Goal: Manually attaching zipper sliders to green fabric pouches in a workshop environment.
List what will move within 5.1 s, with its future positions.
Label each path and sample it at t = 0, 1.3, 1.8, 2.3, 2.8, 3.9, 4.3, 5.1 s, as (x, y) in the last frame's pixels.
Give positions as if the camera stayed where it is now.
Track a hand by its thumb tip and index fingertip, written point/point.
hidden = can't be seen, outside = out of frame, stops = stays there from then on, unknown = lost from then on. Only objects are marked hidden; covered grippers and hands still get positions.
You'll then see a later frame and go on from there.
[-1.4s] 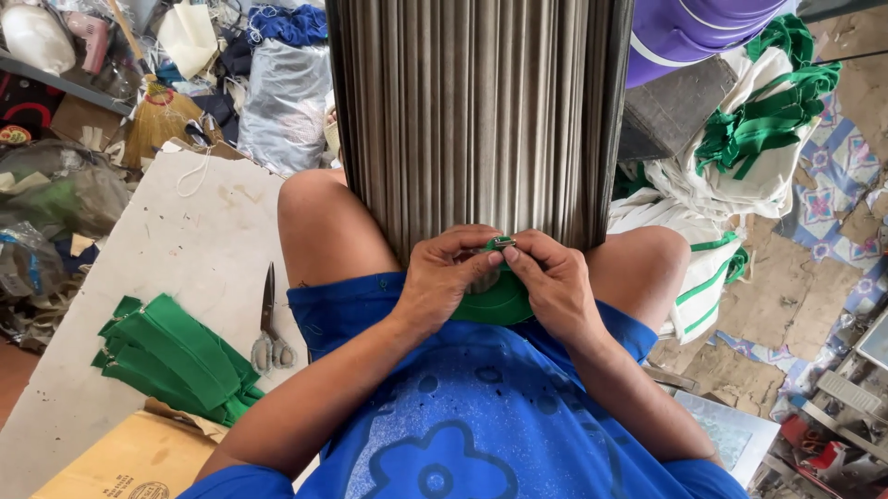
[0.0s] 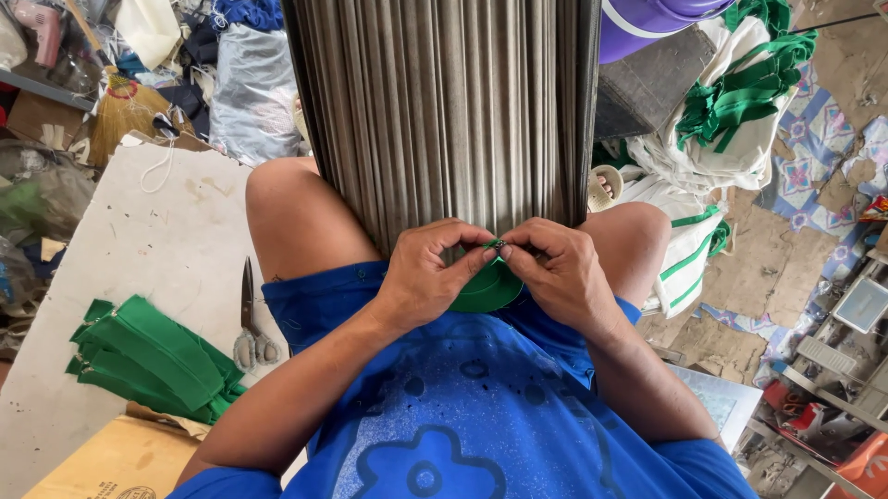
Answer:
green fabric zipper pouch piece: (488, 287) (472, 302) (476, 286) (484, 286) (505, 279) (473, 285) (496, 285) (470, 287)
left hand: (497, 252)/(497, 235) (485, 240)/(470, 250) (489, 235)/(483, 231) (500, 232)/(490, 238) (525, 217)/(524, 194) (516, 260)/(519, 246) (526, 271)/(533, 243) (480, 267)/(473, 243)
right hand: (504, 243)/(497, 245) (494, 239)/(513, 252) (495, 228)/(507, 234) (502, 233)/(533, 246) (543, 198)/(544, 211) (520, 251)/(524, 241) (554, 250)/(543, 248) (494, 255)/(492, 247)

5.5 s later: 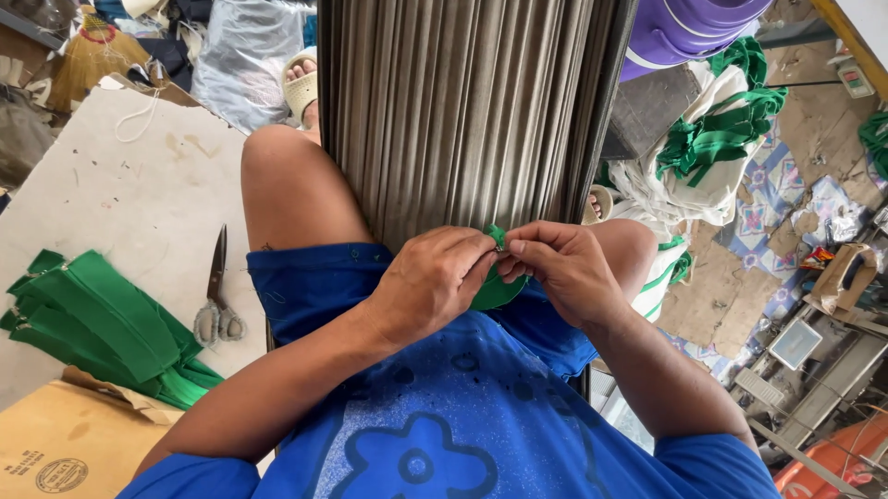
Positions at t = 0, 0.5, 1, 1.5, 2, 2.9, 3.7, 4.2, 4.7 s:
green fabric zipper pouch piece: (497, 281) (478, 284) (446, 285) (439, 297) (421, 291) (454, 275) (426, 306) (464, 293) (442, 278)
large metal scissors: (216, 294) (216, 294) (216, 294) (216, 294) (225, 271) (601, 272) (545, 324) (532, 285) (522, 285)
left hand: (499, 255)/(500, 245) (476, 254)/(482, 250) (455, 250)/(460, 246) (406, 248)/(406, 231) (245, 266)/(228, 266) (400, 231)/(417, 238) (466, 266)/(461, 254) (489, 301)/(502, 263) (459, 212)/(456, 195)
right hand: (510, 247)/(502, 242) (490, 261)/(490, 254) (469, 250)/(468, 249) (445, 247)/(446, 247) (416, 244)/(412, 227) (679, 190)/(664, 186) (511, 286)/(508, 301) (490, 289)/(496, 292) (490, 243)/(480, 258)

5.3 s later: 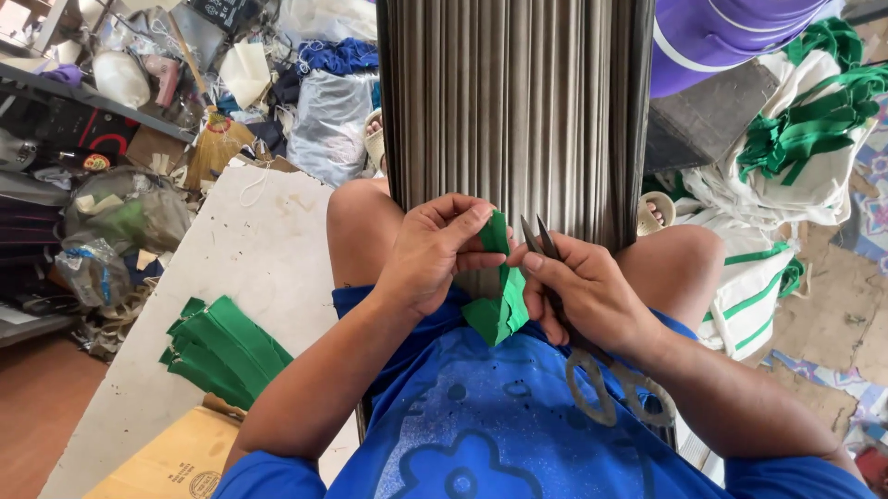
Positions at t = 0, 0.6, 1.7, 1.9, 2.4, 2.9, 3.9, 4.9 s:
large metal scissors: (572, 322) (560, 280) (531, 253) (549, 272) (536, 331) (542, 332) (547, 329) (559, 338)
left hand: (487, 211)/(496, 208) (481, 262)/(514, 226) (499, 250)/(504, 250) (488, 245)/(489, 239) (471, 229)/(469, 222) (469, 240)/(469, 235) (474, 239)/(470, 233) (475, 246)/(470, 238)
right hand: (530, 256)/(514, 262) (503, 257)/(518, 245) (509, 245)/(508, 242) (511, 234)/(511, 232) (497, 267)/(494, 275) (490, 280)/(483, 281) (492, 278)/(479, 273) (495, 285)/(480, 281)

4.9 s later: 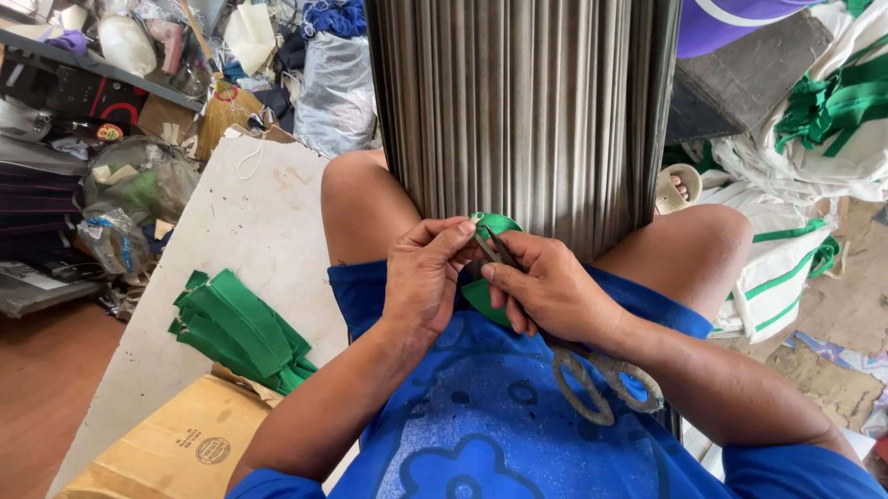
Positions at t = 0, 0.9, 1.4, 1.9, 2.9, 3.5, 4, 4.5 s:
green fabric zipper pouch piece: (486, 284) (487, 280) (490, 277) (488, 279) (361, 273) (398, 259) (475, 286) (544, 269)
large metal scissors: (552, 330) (554, 326) (559, 322) (557, 324) (367, 292) (326, 289) (315, 301) (315, 301)
left hand: (470, 227)/(466, 218) (472, 222)/(469, 214) (474, 218)/(472, 209) (477, 221)/(472, 213) (345, 288)/(337, 263) (340, 297)/(321, 293) (479, 282)/(459, 240) (569, 253)/(571, 249)
right hand: (489, 270)/(474, 264) (489, 259)/(483, 276) (497, 260)/(484, 260) (491, 260)/(483, 271) (320, 183)/(319, 188) (399, 257)/(391, 243) (472, 266)/(471, 255) (594, 256)/(591, 239)

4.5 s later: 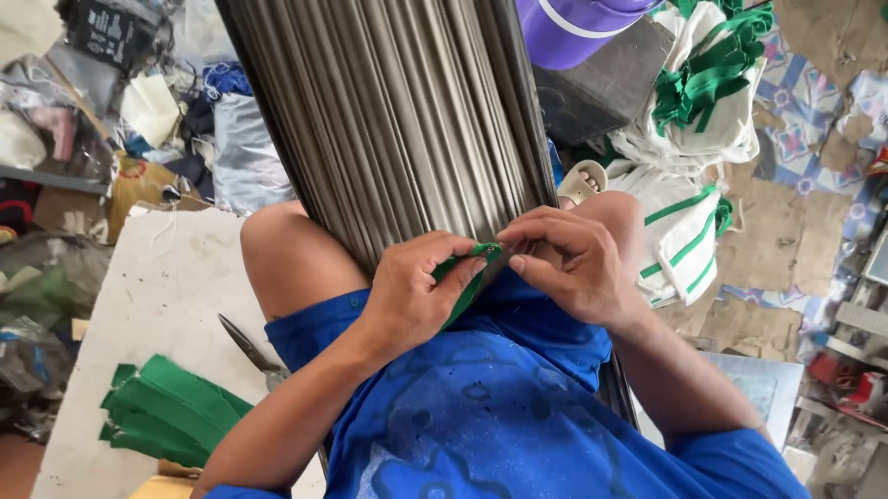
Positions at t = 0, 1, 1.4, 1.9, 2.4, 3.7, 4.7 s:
green fabric zipper pouch piece: (466, 277) (459, 258) (455, 258) (466, 257) (474, 247) (472, 257) (474, 270)
left hand: (485, 258)/(486, 254) (484, 277)/(481, 261) (476, 292)/(471, 271) (467, 298)/(471, 295) (490, 293)/(489, 297) (557, 279)/(548, 276) (558, 270)/(558, 274)
right hand: (507, 256)/(502, 241) (496, 273)/(497, 285) (481, 289)/(483, 300) (485, 292)/(485, 306) (503, 300)/(514, 306) (573, 271)/(579, 278) (585, 279)/(580, 289)

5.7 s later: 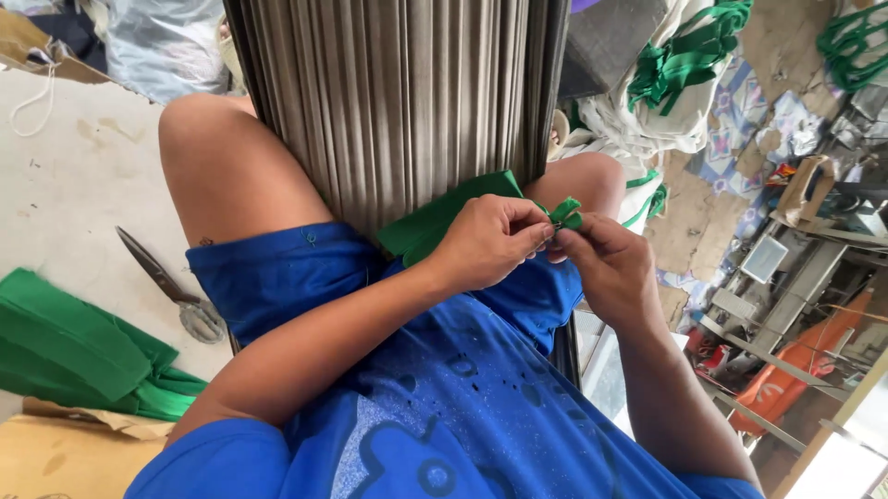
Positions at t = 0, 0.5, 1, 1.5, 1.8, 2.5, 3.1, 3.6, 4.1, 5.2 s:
green fabric zipper pouch piece: (458, 212) (543, 227) (544, 247) (558, 235) (512, 241) (507, 234) (515, 239) (497, 245) (511, 247) (538, 175)
left hand: (550, 229)/(552, 241) (559, 237)/(556, 215) (567, 239)/(555, 245) (568, 249)/(543, 262) (526, 226)/(510, 243) (544, 207)/(543, 196) (540, 213)/(529, 225) (517, 215)/(512, 228) (517, 215)/(537, 214) (527, 194)/(546, 160)
right hand: (554, 235)/(552, 228) (592, 224)/(584, 223) (592, 215)/(592, 216) (598, 204)/(592, 211) (570, 192)/(564, 206) (558, 192)/(558, 193) (568, 184)/(561, 207) (558, 199)/(550, 197) (521, 209)/(533, 191) (545, 183)/(545, 180)

